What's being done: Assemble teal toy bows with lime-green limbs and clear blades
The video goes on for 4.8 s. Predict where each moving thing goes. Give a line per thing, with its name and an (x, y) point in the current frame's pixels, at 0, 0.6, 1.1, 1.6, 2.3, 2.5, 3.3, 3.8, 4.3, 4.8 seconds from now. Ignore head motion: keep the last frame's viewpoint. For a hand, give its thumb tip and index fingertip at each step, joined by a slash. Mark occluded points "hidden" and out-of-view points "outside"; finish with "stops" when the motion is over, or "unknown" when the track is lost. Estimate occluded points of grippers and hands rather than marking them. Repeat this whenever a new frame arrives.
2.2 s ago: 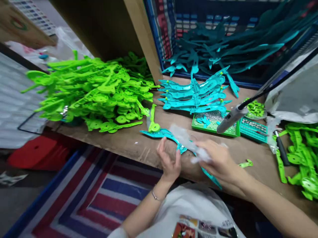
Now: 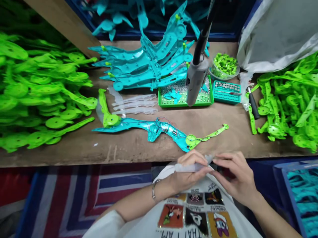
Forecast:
clear plastic blade: (194, 166) (226, 141) (215, 141) (216, 138) (212, 138) (211, 138) (229, 134) (229, 134) (218, 137) (217, 136)
lime-green limb base half: (206, 138) (206, 138) (205, 134) (212, 133) (215, 132) (214, 132) (219, 135) (219, 130) hidden hidden
lime-green limb cover half: hidden hidden hidden hidden hidden hidden hidden (215, 139) (207, 137) (209, 136)
left hand: (211, 172)/(209, 166) (174, 145)/(174, 134) (179, 146)/(187, 136) (202, 155)/(208, 138) (198, 147)/(207, 138) (197, 147)/(207, 138) (199, 144)/(205, 127) (205, 152)/(207, 135) (200, 146)/(201, 133) (201, 145)/(204, 134)
right hand: (213, 172)/(211, 163) (222, 144)/(222, 142) (206, 145)/(207, 143) (203, 144)/(205, 145) (222, 123)/(226, 130) (231, 124)/(232, 129) outside (238, 124)/(237, 123) (225, 124)/(227, 124) (223, 126)/(225, 124)

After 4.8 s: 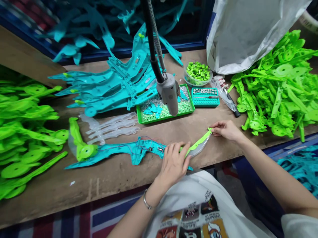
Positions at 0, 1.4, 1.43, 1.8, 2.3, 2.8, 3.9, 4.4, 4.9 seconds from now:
clear plastic blade: (199, 148) (200, 149) (200, 149) (200, 145) (194, 149) (186, 154) (186, 151) (186, 150) (188, 148)
lime-green limb cover half: (197, 144) (200, 143) (200, 143) (200, 141) (197, 143) (192, 145) (191, 144) stops
left hand: (190, 156)/(191, 144) (183, 162)/(183, 151) (183, 161)/(183, 151) (183, 159)/(183, 150) (178, 160)/(181, 154) (174, 156)/(180, 153) (177, 154)/(174, 153) (180, 152)/(177, 147) (177, 152)/(175, 149)
right hand: (209, 131)/(210, 128) (191, 149)/(193, 142) (190, 149)/(192, 143) (188, 148)/(191, 142) (188, 147)/(191, 142) (181, 156)/(185, 151) (180, 155)/(185, 151) (180, 156)/(183, 152) (180, 153)/(183, 148)

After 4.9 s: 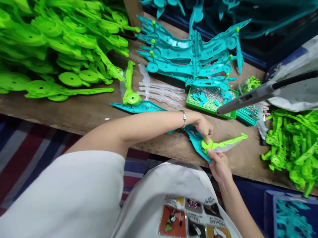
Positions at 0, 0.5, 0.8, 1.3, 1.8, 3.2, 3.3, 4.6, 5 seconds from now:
teal toy bow body: (189, 130) (189, 130) (189, 130) (177, 116) (171, 115) stops
clear plastic blade: (228, 147) (222, 149) (218, 145) (220, 145) (218, 142) stops
lime-green limb cover half: (224, 143) (220, 144) (214, 141) (219, 140) (215, 138) (215, 137) (214, 138) (213, 138) (204, 140)
grey electric screwdriver: (247, 99) (247, 99) (247, 99) (247, 99) (261, 97) (275, 119) (275, 128) (270, 125) (273, 123)
left hand: (208, 145)/(205, 141) (206, 146)/(203, 142) (202, 140)/(201, 138) (197, 139)/(203, 137) (200, 154)/(205, 142) (204, 160)/(211, 145) (204, 160)/(210, 144) (204, 157)/(210, 144) (204, 157)/(207, 146)
right hand: (212, 147)/(211, 144) (237, 137)/(234, 136) (240, 129)/(237, 129) (243, 126)/(244, 124) (231, 101)/(240, 90) (242, 109)/(244, 106) (241, 114)/(241, 114) (237, 118)/(242, 112) unknown

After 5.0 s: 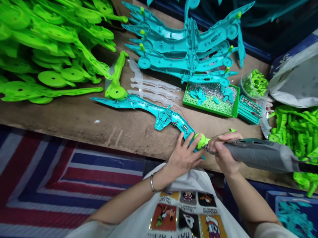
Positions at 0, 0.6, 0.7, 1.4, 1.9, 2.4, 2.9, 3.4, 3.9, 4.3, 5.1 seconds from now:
lime-green limb cover half: (203, 141) (214, 139) (214, 139) (215, 139) (216, 138) (214, 139) (218, 137) (218, 137) (218, 136) (220, 136) (217, 139)
grey electric screwdriver: (283, 126) (288, 122) (277, 102) (268, 97) (287, 146) (280, 130) (278, 99) (275, 97) outside (305, 129) (276, 106)
left hand: (203, 159)/(206, 148) (202, 159)/(208, 145) (202, 158)/(209, 145) (211, 164)/(212, 144) (211, 157)/(214, 141) (211, 156)/(213, 140) (211, 154)/(214, 140) (211, 155)/(214, 140) (211, 156)/(214, 140) (211, 156)/(215, 140) (203, 159)/(207, 144)

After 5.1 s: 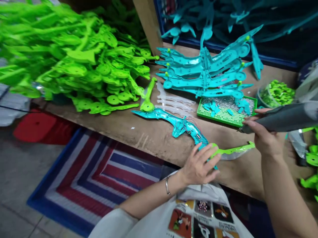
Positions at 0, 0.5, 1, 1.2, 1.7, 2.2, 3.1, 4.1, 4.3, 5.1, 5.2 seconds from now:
teal toy bow body: (182, 126) (188, 132) (212, 155) (212, 157) (219, 159) (216, 159) (217, 156) (215, 157) (216, 158) (216, 156) (218, 155)
clear plastic blade: (235, 155) (245, 159) (278, 174) (278, 176) (280, 178) (280, 178) (278, 175) stops
lime-green limb cover half: (230, 151) (241, 154) (274, 171) (275, 172) (279, 173) (278, 173) (275, 170) stops
grey electric screwdriver: (283, 118) (275, 115) stops
left hand: (215, 170)/(220, 154) (182, 144)/(186, 138) (207, 172)/(211, 169) (199, 155)/(204, 150) (211, 156)/(237, 147) (222, 166)/(227, 156) (218, 170)/(221, 154) (211, 158)/(212, 159) (210, 157)/(212, 157) (215, 153)/(219, 145) (217, 153)/(225, 144)
right hand: (249, 121)/(257, 111) (210, 161)/(213, 152) (240, 177)/(240, 176) (226, 165)/(225, 162) (231, 169)/(227, 168) (231, 164)/(226, 156) (220, 175)/(222, 163) (221, 171)/(225, 164) (223, 162)/(227, 155) (227, 159)/(225, 152) (229, 158)/(224, 152)

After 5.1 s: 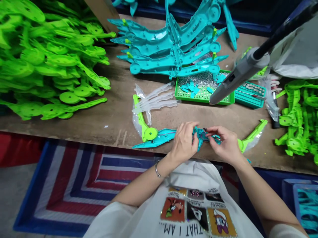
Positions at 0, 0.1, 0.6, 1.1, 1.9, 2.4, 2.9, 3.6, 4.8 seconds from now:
left hand: (197, 134)/(201, 126) (199, 133)/(206, 123) (202, 135)/(201, 129) (201, 133)/(203, 132) (204, 135)/(203, 137) (204, 140)/(205, 137) (205, 136)/(205, 135) (204, 135)/(201, 127) (199, 133)/(201, 129)
right hand: (210, 137)/(207, 131) (212, 136)/(205, 131) (205, 129)/(204, 129) (212, 136)/(209, 133) (209, 138)/(210, 131) (211, 136)/(208, 135) (211, 134)/(205, 131) (208, 133)/(203, 132) (207, 123)/(205, 123)

